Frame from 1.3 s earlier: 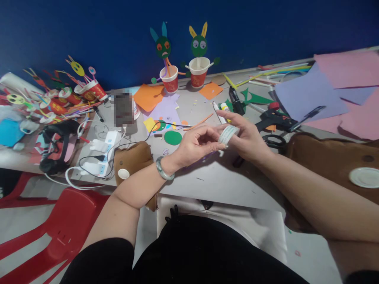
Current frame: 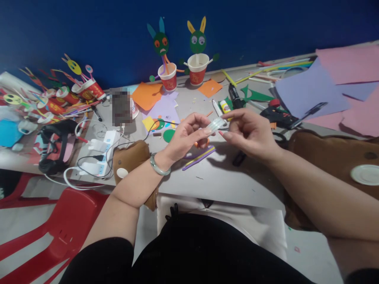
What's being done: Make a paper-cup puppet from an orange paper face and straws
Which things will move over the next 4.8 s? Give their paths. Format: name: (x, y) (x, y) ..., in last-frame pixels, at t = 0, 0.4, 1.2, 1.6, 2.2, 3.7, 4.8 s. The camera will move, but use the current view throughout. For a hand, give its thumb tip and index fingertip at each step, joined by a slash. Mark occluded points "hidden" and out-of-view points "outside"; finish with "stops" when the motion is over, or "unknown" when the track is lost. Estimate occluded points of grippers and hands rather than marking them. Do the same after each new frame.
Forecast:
roll of clear tape: (216, 126) (219, 132) (218, 134) (217, 134) (216, 131) (218, 134) (219, 137)
left hand: (218, 128)/(206, 127) (217, 131)/(207, 133) (222, 134)/(206, 135) (217, 133)/(206, 136) (218, 124)/(209, 132) (222, 131)/(218, 130) (222, 135)/(211, 137)
right hand: (219, 130)/(222, 121) (212, 136)/(218, 129) unknown

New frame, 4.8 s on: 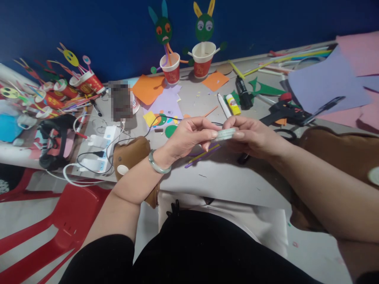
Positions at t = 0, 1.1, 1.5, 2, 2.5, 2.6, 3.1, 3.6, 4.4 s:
roll of clear tape: (226, 134) (221, 132) (220, 131) (225, 134) (219, 129) (218, 130) (219, 131) stops
left hand: (230, 131)/(217, 133) (218, 133)/(224, 125) (221, 135)/(218, 126) (223, 135)/(221, 130) (216, 130)/(218, 125) (213, 131)/(219, 126) stops
right hand: (229, 132)/(226, 133) (218, 132)/(223, 133) (220, 131)/(225, 132) (223, 133)/(227, 133) (221, 134)/(223, 130) (219, 133)/(223, 131) (222, 132)/(228, 130) (217, 128)/(227, 130) (219, 132)/(230, 132)

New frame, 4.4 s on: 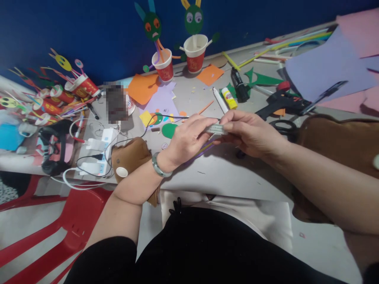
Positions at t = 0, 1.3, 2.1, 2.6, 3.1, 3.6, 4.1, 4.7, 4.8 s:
roll of clear tape: (216, 129) (215, 125) (219, 137) (222, 132) (219, 137) (221, 134) (221, 135) (219, 143) (219, 144)
left hand: (208, 129)/(216, 122) (213, 128)/(214, 121) (215, 134)/(209, 135) (221, 129)/(214, 128) (223, 135)/(213, 136) (220, 134)/(211, 135) (220, 142)/(207, 136) (213, 152)/(204, 144) (214, 152)/(204, 144)
right hand: (213, 128)/(225, 126) (212, 132)/(221, 126) (211, 138)/(218, 136) (215, 133)/(222, 132) (219, 136)/(224, 138) (218, 136)/(224, 135) (214, 137)/(220, 137) (215, 148)/(219, 146) (216, 149)/(219, 146)

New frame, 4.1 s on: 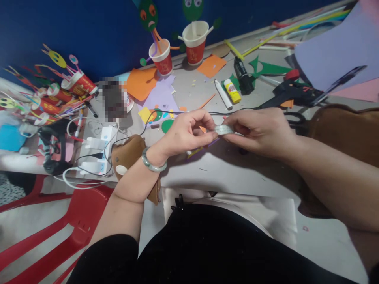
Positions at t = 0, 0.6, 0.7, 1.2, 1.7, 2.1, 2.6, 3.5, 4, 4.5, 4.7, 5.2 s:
roll of clear tape: (223, 130) (221, 139) (221, 140) (224, 141) (223, 142) (222, 142) (220, 124) (217, 127) (214, 120) (210, 118) stops
left hand: (222, 138)/(209, 132) (215, 148)/(205, 141) (216, 148)/(205, 141) (229, 150)/(205, 138) (234, 155)/(204, 139) (226, 149)/(206, 139) (233, 136)/(215, 123) (229, 130)/(216, 123) (225, 121)/(211, 118) (227, 124)/(210, 120) (229, 124)/(210, 120) (227, 122)/(209, 119)
right hand: (216, 133)/(223, 133) (217, 144)/(222, 141) (218, 145)/(221, 142) (220, 144)/(226, 141) (218, 146)/(228, 145) (219, 147)/(225, 143) (219, 133)/(224, 121) (219, 128)/(225, 127) (218, 120)/(222, 112) (220, 119)/(218, 119) (218, 120)/(217, 119) (221, 118)/(218, 116)

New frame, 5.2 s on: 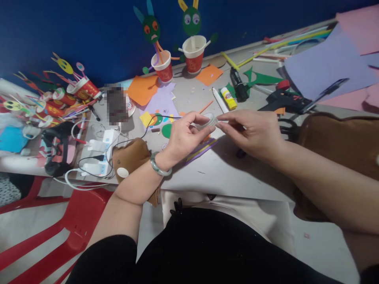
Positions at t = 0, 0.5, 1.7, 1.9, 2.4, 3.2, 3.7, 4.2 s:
right hand: (218, 123)/(215, 122) (223, 125)/(221, 131) (220, 124)/(220, 129) (221, 123)/(222, 130) (214, 122)/(217, 117) (216, 122)/(212, 123) (221, 125)/(216, 129) (223, 125)/(219, 129)

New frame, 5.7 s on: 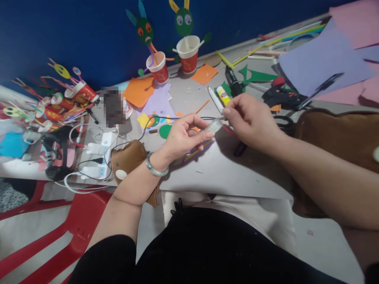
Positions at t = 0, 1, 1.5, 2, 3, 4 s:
roll of clear tape: (214, 127) (213, 124) (211, 130) (218, 132) (210, 154) (204, 141)
left hand: (225, 133)/(205, 129) (220, 130)/(208, 125) (224, 130)/(210, 121) (223, 139)/(220, 107) (229, 143)/(229, 145) (219, 128)/(219, 135)
right hand: (216, 110)/(227, 115) (228, 91)/(240, 104) (236, 92)/(240, 100) unknown

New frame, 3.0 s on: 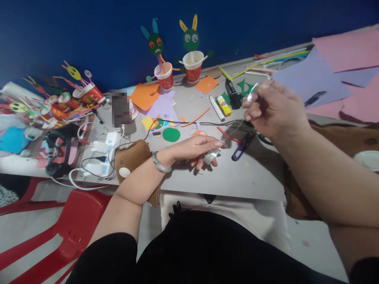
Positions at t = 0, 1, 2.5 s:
roll of clear tape: (211, 156) (206, 144) (198, 137)
left hand: (229, 145)/(229, 148) (220, 132)/(219, 138) (206, 114)/(208, 117)
right hand: (248, 80)/(259, 92) (247, 83)/(249, 94) (227, 108)/(233, 102)

